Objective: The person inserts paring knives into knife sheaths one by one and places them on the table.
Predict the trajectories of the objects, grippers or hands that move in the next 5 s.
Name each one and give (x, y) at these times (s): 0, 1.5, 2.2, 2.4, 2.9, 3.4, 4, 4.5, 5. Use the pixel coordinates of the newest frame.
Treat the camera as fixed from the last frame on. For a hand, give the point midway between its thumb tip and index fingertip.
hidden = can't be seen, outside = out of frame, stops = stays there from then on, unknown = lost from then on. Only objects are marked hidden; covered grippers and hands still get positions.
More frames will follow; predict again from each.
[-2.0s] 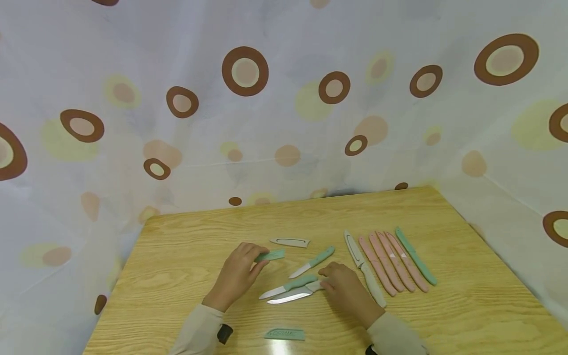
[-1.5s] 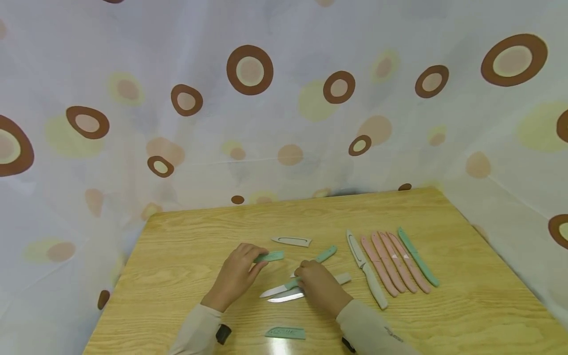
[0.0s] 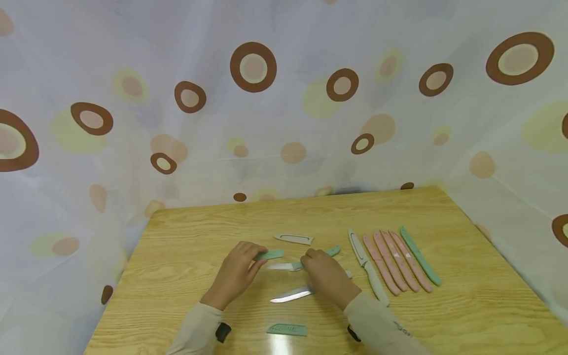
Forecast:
green knife sheath: (269, 254) (279, 264) (288, 269) (289, 271) (297, 268) (360, 243) (425, 237) (419, 242) (419, 242)
green-handled paring knife: (297, 265) (306, 267) (304, 271) (306, 272) (319, 273) (379, 256) (435, 255) (430, 259) (430, 259)
left hand: (275, 254) (284, 261) (290, 265) (292, 266) (290, 259) (286, 264) (285, 270) stops
right hand: (312, 265) (324, 267) (319, 269) (321, 271) (333, 272) (389, 259) (440, 266) (440, 265) (432, 260)

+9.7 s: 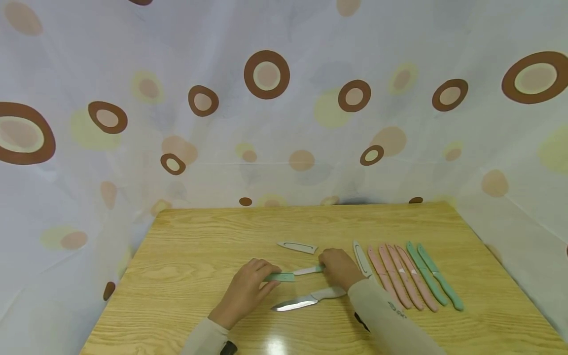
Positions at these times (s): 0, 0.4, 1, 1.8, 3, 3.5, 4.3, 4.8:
green knife sheath: (280, 277) (281, 277) (283, 275) (294, 282) hidden (443, 260) stops
green-handled paring knife: (319, 268) (320, 269) (332, 270) (320, 281) hidden (457, 279) stops
left hand: (287, 275) (289, 274) (289, 272) (300, 277) (301, 270) (296, 274) (301, 257) (304, 244)
right hand: (330, 266) (331, 266) (342, 267) (332, 278) unknown

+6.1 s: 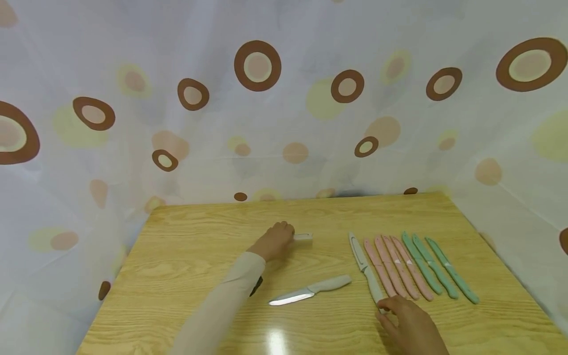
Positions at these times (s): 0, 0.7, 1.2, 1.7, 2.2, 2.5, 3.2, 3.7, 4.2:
off-white knife sheath: (295, 238) (274, 261) (276, 268) (274, 268) (273, 263) (273, 259) (275, 260) (281, 265) (289, 267)
off-white-handled paring knife: (311, 290) (311, 290) (311, 290) (312, 289) (337, 277) (344, 274) (340, 275) (334, 275) (333, 274)
left hand: (299, 235) (278, 259) (279, 265) (277, 266) (276, 260) (276, 256) (277, 258) (283, 261) (290, 264)
right hand: (379, 309) (356, 290) (329, 283) (327, 284) (350, 278) (358, 276) (356, 277) (353, 274) (349, 272)

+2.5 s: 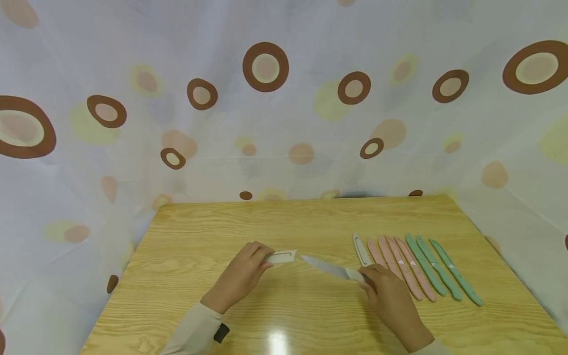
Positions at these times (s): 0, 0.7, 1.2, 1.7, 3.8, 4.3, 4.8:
off-white knife sheath: (278, 257) (280, 259) (286, 264) (294, 266) hidden hidden (452, 249)
off-white-handled paring knife: (348, 273) (344, 275) (338, 274) (337, 274) hidden hidden (469, 269)
left hand: (281, 255) (282, 256) (287, 260) (295, 262) (280, 272) (279, 273) (276, 275)

